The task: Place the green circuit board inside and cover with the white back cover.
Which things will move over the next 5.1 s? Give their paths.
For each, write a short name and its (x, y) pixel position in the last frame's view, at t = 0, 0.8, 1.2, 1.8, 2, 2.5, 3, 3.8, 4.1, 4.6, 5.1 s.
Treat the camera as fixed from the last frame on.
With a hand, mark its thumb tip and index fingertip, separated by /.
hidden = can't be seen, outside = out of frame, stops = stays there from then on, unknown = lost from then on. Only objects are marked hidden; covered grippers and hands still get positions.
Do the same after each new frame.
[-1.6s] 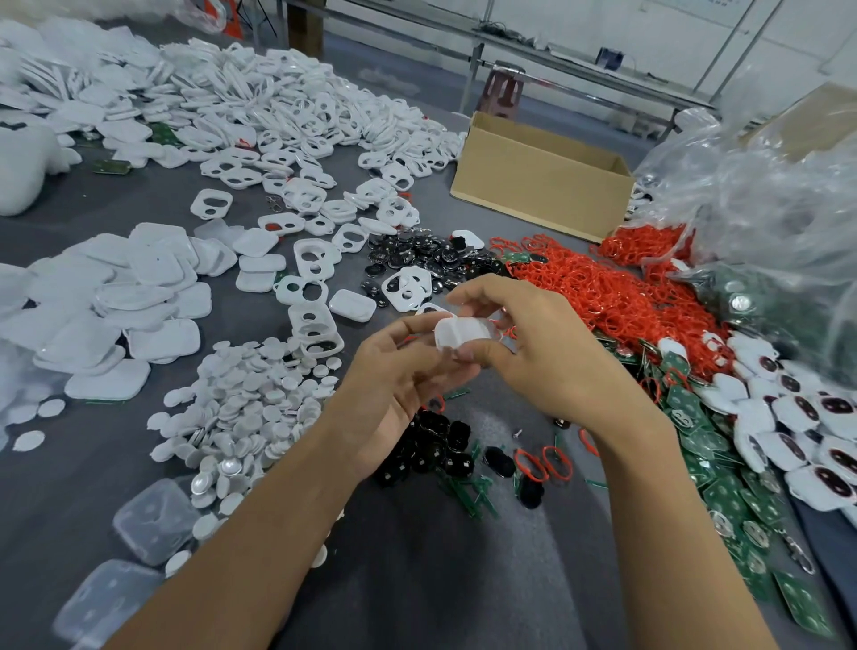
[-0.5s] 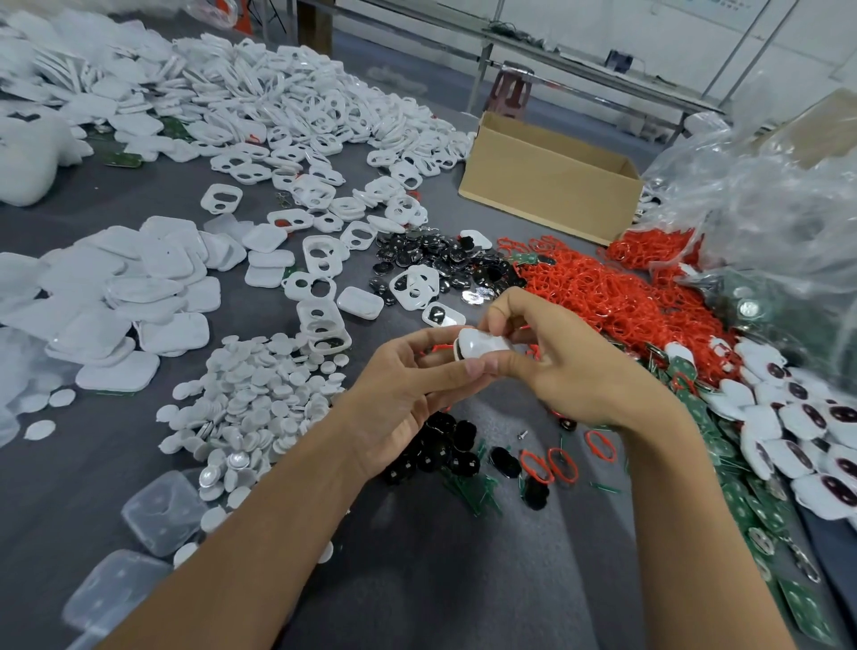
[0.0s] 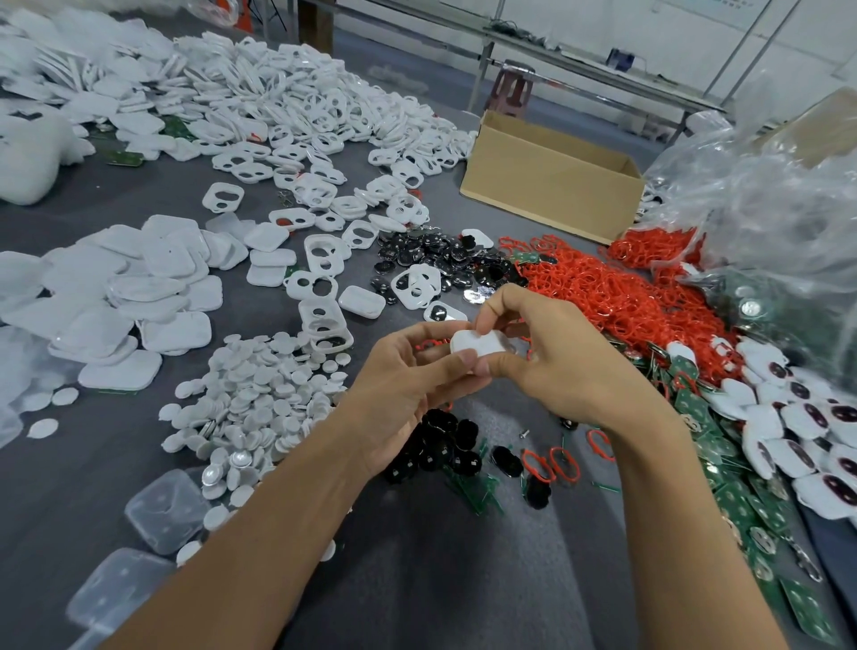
white assembled casing with back cover: (477, 344) (478, 360) (490, 363) (471, 340) (471, 336) (469, 334) (460, 343) (459, 321) (461, 319) (462, 320) (452, 330)
left hand: (473, 357)/(475, 327) (480, 366)/(462, 325) (477, 364)/(485, 360) (461, 343)/(466, 340) (457, 342)/(462, 340) (456, 338)/(462, 336) (446, 337)/(458, 349) (459, 331)/(452, 319) (459, 328)/(455, 291) (454, 312)/(455, 287) (450, 315)/(446, 286)
right hand: (468, 365)/(475, 333) (452, 328)/(453, 345) (466, 330)/(472, 345) (473, 307)/(467, 340) (487, 318)/(472, 334) (479, 310)/(486, 333) (466, 331)/(454, 340) (459, 332)/(454, 320) (464, 318)/(473, 310) (464, 304)/(463, 297) (461, 310)/(458, 314)

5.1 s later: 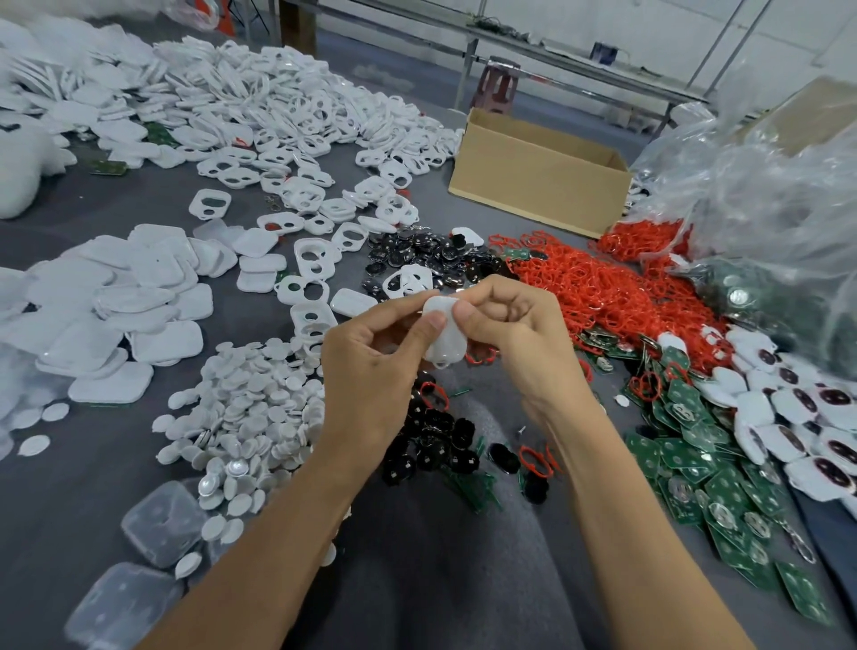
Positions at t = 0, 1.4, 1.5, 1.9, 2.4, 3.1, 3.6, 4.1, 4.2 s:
white assembled casing with back cover: (445, 330) (447, 325) (449, 324) (456, 326) (461, 334) (445, 307) (441, 309) (430, 308) (428, 307)
left hand: (442, 315)/(437, 286) (437, 319)/(436, 291) (439, 321)/(439, 297) (453, 318)/(445, 303) (450, 320)/(446, 313) (423, 318)/(425, 299) (428, 323)/(420, 289) (430, 322)/(409, 277) (427, 322)/(407, 274)
right hand: (453, 309)/(450, 313) (437, 333)/(435, 325) (433, 350)/(431, 329) (427, 351)/(435, 331) (450, 358)/(442, 347) (438, 324)/(431, 293) (446, 316)/(452, 314) (438, 323)/(434, 320) (436, 325)/(430, 318)

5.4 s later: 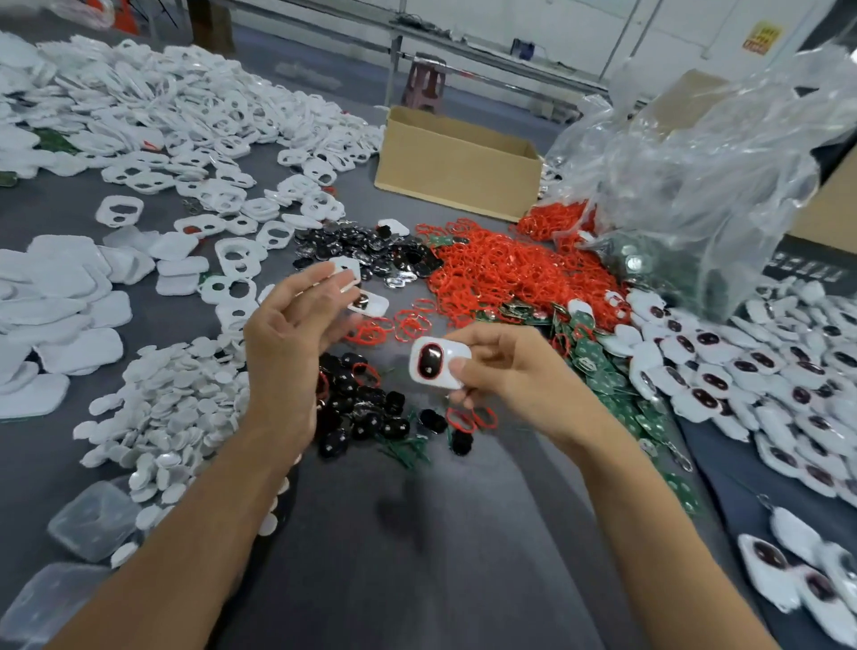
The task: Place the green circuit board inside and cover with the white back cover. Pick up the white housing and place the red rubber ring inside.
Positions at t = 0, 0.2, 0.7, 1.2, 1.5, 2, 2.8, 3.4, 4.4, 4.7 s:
white assembled casing with back cover: (439, 363) (651, 428) outside (852, 570) hidden hidden hidden hidden hidden hidden
white housing shell: (368, 303) (368, 303) (368, 303) (368, 303) (368, 303) (368, 302) (348, 302) (336, 313) hidden hidden
white housing shell: (344, 269) (344, 269) (344, 269) (344, 269) (344, 269) (344, 269) (344, 269) (343, 257) (349, 323) (359, 328)
left hand: (340, 285)/(335, 264) (337, 276)/(335, 264) (319, 284)/(329, 271) (318, 301)/(325, 286) (317, 313)/(322, 288) (311, 352)/(334, 332) (320, 327)/(326, 298) (314, 317)/(319, 293) (358, 318)/(355, 291) (372, 327)/(369, 300)
right hand: (451, 364)/(437, 352) (649, 428)/(641, 401) outside (512, 375)/(502, 363) (425, 310)/(390, 287) (366, 312)/(370, 275) (355, 305)/(354, 287) (343, 272)/(353, 271) (498, 330)/(499, 332) (506, 307)/(497, 311)

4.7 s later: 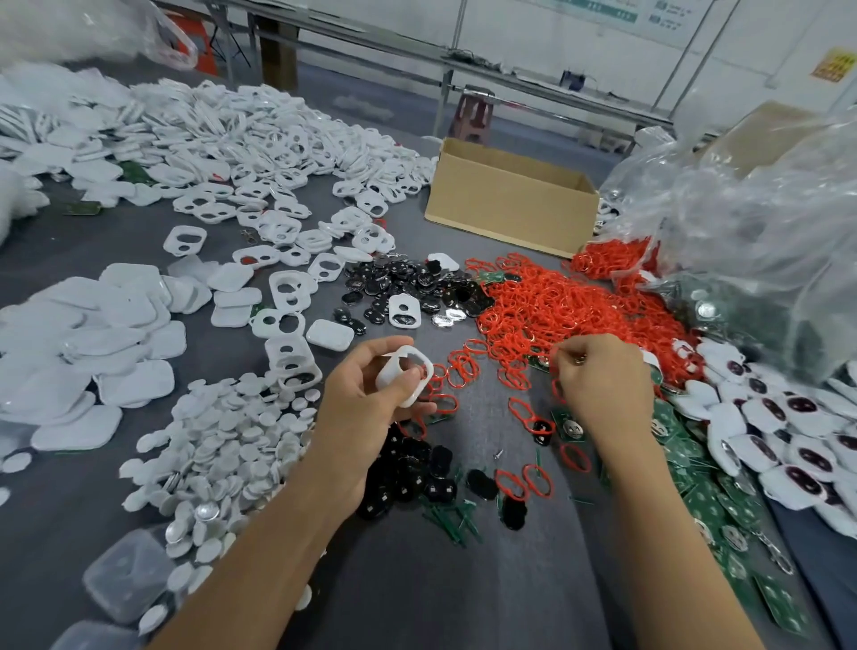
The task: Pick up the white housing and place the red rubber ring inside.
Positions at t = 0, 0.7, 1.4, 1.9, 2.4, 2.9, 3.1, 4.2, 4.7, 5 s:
white housing shell: hidden hidden hidden hidden (418, 377) (424, 384) (418, 389) (405, 390) hidden hidden
white housing shell: (404, 373) (378, 372) (394, 371) (388, 353) (397, 349) (403, 359) (403, 356) (393, 352) (404, 346) (413, 348)
red rubber ring: hidden (418, 339) (419, 339) (439, 319) (405, 343) (408, 351) hidden hidden (405, 332) (410, 336)
left hand: (418, 373)/(417, 343) (415, 348)/(419, 346) (415, 348)/(422, 340) (396, 343)/(402, 323) (420, 369)/(422, 329) (422, 380)/(429, 342) (415, 353)/(431, 344) (401, 349)/(416, 339) (398, 341)/(414, 322) (406, 342)/(420, 316)
right hand: (562, 355)/(551, 357) (422, 337)/(420, 342) (435, 340)/(423, 336) (432, 335)/(429, 330) (421, 345)/(410, 326) (425, 356)/(410, 340) (425, 355)/(413, 336) (412, 352)/(403, 343) (418, 337)/(407, 306) (420, 341)/(414, 329)

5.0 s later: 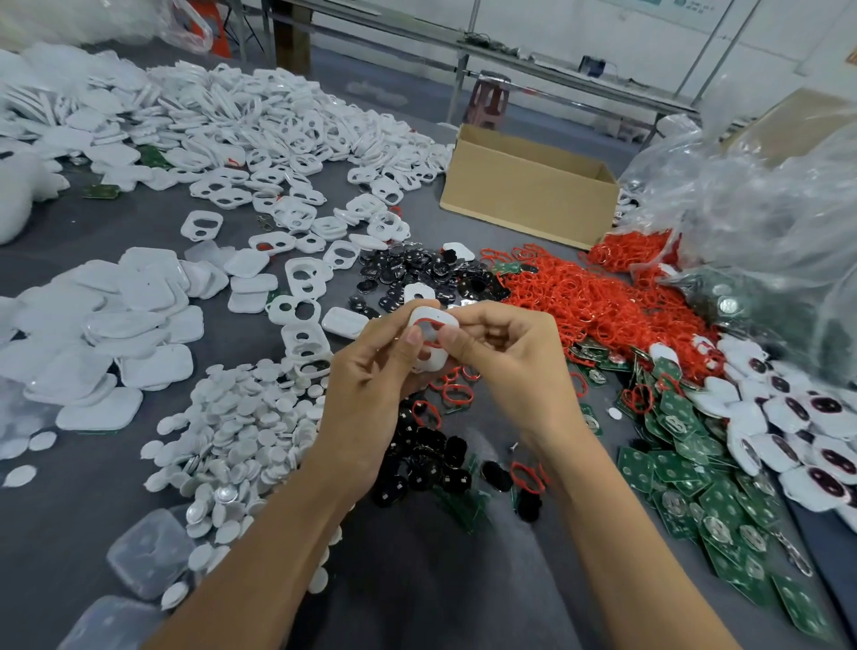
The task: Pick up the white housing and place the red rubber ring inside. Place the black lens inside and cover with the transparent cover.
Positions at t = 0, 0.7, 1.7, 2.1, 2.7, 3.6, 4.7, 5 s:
white housing shell: (430, 338) (426, 353) (380, 344) (432, 355) (415, 353) (418, 354) (421, 355) (426, 350)
red rubber ring: (428, 326) hidden (377, 330) (390, 332) (410, 337) hidden hidden hidden
left hand: (424, 331)/(439, 306) (425, 340)/(439, 318) (374, 326)/(382, 306) (427, 333)/(452, 326) (399, 329)/(427, 328) (410, 334)/(437, 326) (416, 340)/(442, 330) (420, 345)/(435, 331)
right hand: (438, 331)/(432, 318) (430, 327)/(429, 347) (457, 430)/(447, 430) (445, 342)/(436, 334) (450, 327)/(441, 328) (442, 354)/(423, 345) (424, 352)/(427, 356) (435, 347)/(429, 347)

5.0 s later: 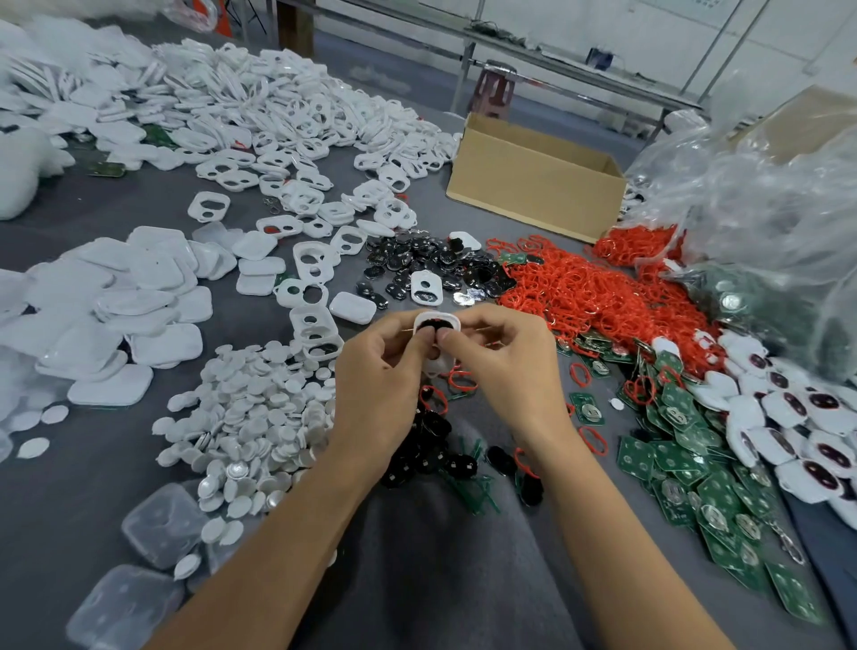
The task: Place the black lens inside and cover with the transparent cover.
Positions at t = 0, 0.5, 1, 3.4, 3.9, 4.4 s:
white housing shell: (435, 335) (428, 327) (436, 311) hidden (419, 339) (418, 333)
red rubber ring: hidden hidden (437, 299) hidden (407, 342) (405, 335)
black oval lens: (435, 327) (430, 321) (437, 299) hidden (409, 342) (406, 335)
small white round button: hidden hidden hidden hidden (429, 291) (443, 313)
left hand: (429, 330)/(444, 316) (423, 327)/(434, 304) (440, 331)/(430, 281) unknown
right hand: (444, 332)/(438, 332) (442, 327)/(445, 323) (453, 319)/(432, 311) unknown

